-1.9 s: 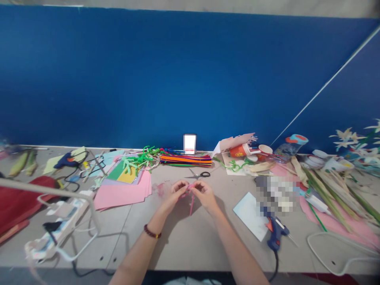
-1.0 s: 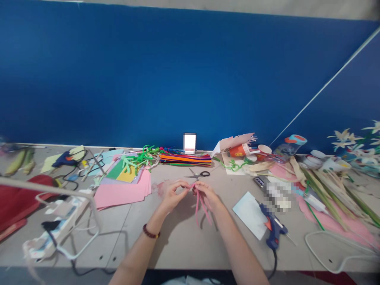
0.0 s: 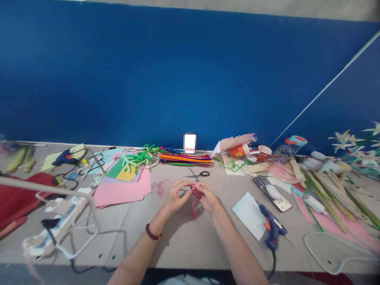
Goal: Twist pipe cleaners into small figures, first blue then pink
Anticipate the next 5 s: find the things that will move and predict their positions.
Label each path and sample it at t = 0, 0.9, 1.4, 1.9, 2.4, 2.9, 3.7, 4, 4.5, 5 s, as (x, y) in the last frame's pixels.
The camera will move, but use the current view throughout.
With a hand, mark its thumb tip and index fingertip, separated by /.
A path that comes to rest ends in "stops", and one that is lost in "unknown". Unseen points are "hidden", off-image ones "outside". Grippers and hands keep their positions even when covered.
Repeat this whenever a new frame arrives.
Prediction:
twisted pink pipe cleaner figure: (195, 191) (191, 186) stops
left hand: (190, 190)/(193, 185) (185, 189)/(189, 188) (185, 187)/(191, 183) (182, 186)/(188, 186) (184, 186)/(188, 184) (187, 188)/(191, 183) (187, 188)/(190, 186) (188, 187)/(191, 184) (191, 187)/(190, 195) (192, 188)/(191, 194)
right hand: (196, 186)/(196, 189) (196, 186)/(194, 188) (195, 184)/(193, 185) (195, 186)/(192, 184) (195, 185)/(192, 184) (190, 189)/(187, 187) (195, 185)/(192, 186) (195, 183)/(194, 182) (191, 185)/(190, 182) (192, 186)/(190, 184)

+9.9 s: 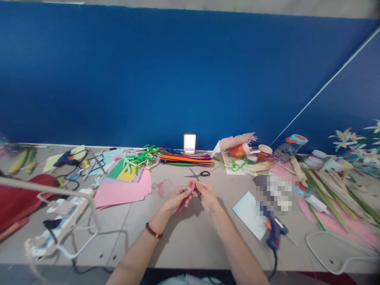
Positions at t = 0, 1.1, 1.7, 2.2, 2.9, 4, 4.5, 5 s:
right hand: (196, 184)/(191, 183) (198, 181)/(194, 180) (198, 182)/(193, 181) (199, 180)/(195, 180) (198, 180)/(193, 180) (198, 180)/(193, 182) (199, 180)/(195, 182) (204, 167)/(201, 165)

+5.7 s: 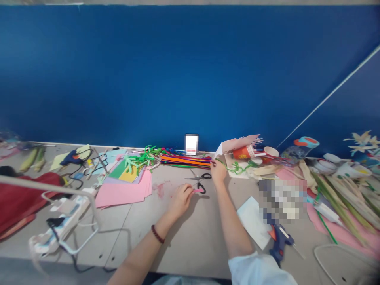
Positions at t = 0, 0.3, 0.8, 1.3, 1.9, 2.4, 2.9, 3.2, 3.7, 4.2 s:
twisted pink pipe cleaner figure: (197, 191) (199, 191) (198, 176) (190, 173) (191, 172) (192, 174) (192, 176) (193, 176) (194, 176) (203, 178)
bundle of multicolored pipe cleaners: (187, 161) (187, 161) (188, 158) (182, 158) (183, 154) (184, 157) (184, 160) stops
left hand: (193, 193)/(195, 193) (194, 192)/(196, 193) (195, 179)/(197, 179) (188, 177)/(189, 174) (188, 175)/(190, 173) (190, 176)/(191, 175) (190, 178)/(192, 178) (190, 178)/(192, 179) (191, 179)/(192, 179) (199, 178)/(201, 179)
right hand: (212, 163)/(210, 161) (207, 165)/(209, 156) (209, 159)/(210, 167) (200, 155)/(198, 166) (199, 157)/(202, 151) unknown

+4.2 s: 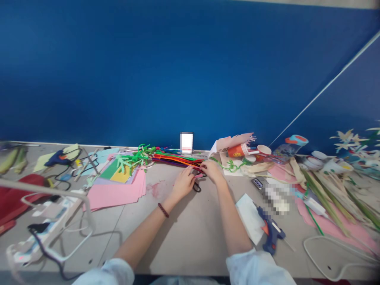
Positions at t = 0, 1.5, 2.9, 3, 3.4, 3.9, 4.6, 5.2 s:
twisted pink pipe cleaner figure: (198, 177) (197, 171) (190, 160) (190, 161) (192, 161) (186, 160) stops
long pink pipe cleaner: hidden (251, 152) (200, 158) (200, 158) (199, 160) (194, 165) (187, 197) (198, 195)
bundle of multicolored pipe cleaners: (179, 161) (179, 160) (171, 158) stops
left hand: (195, 177)/(196, 178) (193, 173)/(195, 174) (191, 161)/(192, 165) (191, 161)/(193, 163) (191, 164)/(194, 163) (186, 159)/(186, 166) (181, 158)/(181, 165) (183, 159)/(184, 163)
right hand: (202, 168)/(200, 169) (288, 155)/(289, 155) (193, 161)/(195, 157) (193, 161)/(195, 153) (191, 161)/(198, 148) (186, 160)/(190, 156) (195, 147)/(195, 136) (183, 163)/(186, 163)

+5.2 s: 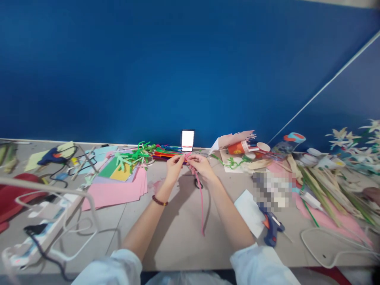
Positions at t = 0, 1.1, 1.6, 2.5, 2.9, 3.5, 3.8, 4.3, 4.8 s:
long pink pipe cleaner: (201, 192) (207, 185) (205, 186) (207, 187) (208, 187) (208, 184) (208, 183) (201, 169) (197, 159)
left hand: (185, 156)/(186, 161) (188, 155)/(188, 163) (189, 155)/(185, 165) (192, 158)/(186, 167) (193, 160)/(188, 168) (192, 162)/(194, 161) (192, 157)/(191, 158) stops

